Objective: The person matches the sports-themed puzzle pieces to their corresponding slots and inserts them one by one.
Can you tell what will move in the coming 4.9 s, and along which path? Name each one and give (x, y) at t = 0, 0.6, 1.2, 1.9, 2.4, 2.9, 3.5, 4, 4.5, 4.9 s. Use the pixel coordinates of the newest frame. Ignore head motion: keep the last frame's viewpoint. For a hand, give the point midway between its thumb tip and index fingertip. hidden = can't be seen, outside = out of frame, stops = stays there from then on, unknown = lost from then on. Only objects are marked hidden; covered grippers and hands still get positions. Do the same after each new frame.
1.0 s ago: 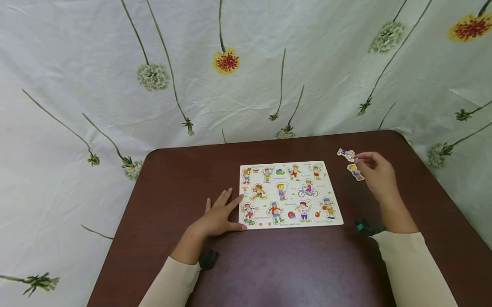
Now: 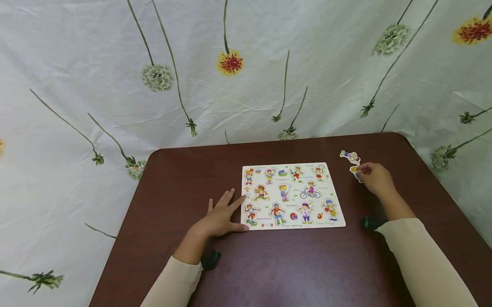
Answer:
puzzle piece of blond child in purple: (357, 173) (357, 173) (352, 171) (334, 172) (320, 177) (303, 182) (288, 188) (283, 192) stops
right hand: (347, 171) (347, 173) (342, 170) (324, 173) (309, 179) (292, 183) (278, 190) (274, 192) stops

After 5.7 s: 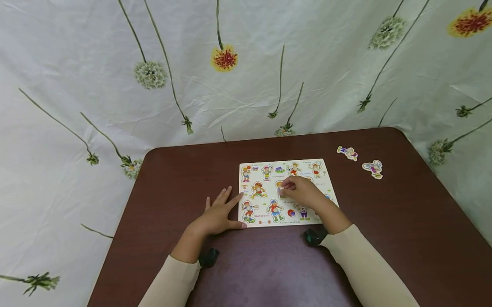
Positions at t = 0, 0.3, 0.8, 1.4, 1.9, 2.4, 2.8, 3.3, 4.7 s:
cyclist puzzle piece: (373, 168) (373, 168) (373, 168) (373, 168) (373, 168) (373, 168) (373, 168) (373, 168) (360, 165)
right hand: (271, 189) (274, 187) (283, 178) (307, 166) (330, 160) (354, 159) (364, 162) (368, 167) (354, 164)

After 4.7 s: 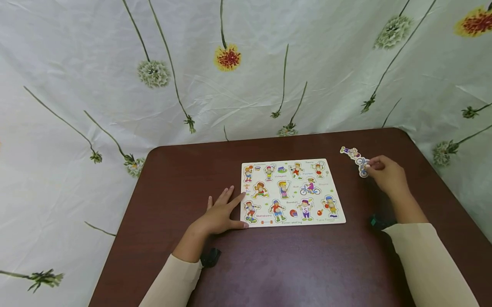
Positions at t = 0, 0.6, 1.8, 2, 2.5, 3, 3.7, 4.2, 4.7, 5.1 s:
cyclist puzzle piece: (364, 166) (349, 164) (311, 185) stops
right hand: (357, 165) (342, 163) (304, 182) (301, 184) (299, 185) (299, 187) (299, 186) (301, 173) (310, 163) (320, 158)

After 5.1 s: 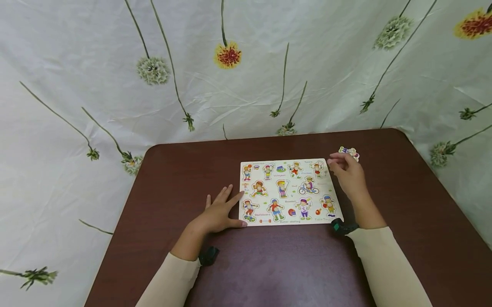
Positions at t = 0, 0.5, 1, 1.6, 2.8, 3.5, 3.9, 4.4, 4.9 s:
baseball player puzzle piece: (349, 152) (349, 152) (349, 152) (347, 152) (347, 157) (340, 156) (331, 163) (317, 181) (308, 198)
right hand: (319, 158) (338, 152) (342, 151) (340, 151) (340, 156) (332, 154) (323, 162) (310, 180) (300, 197)

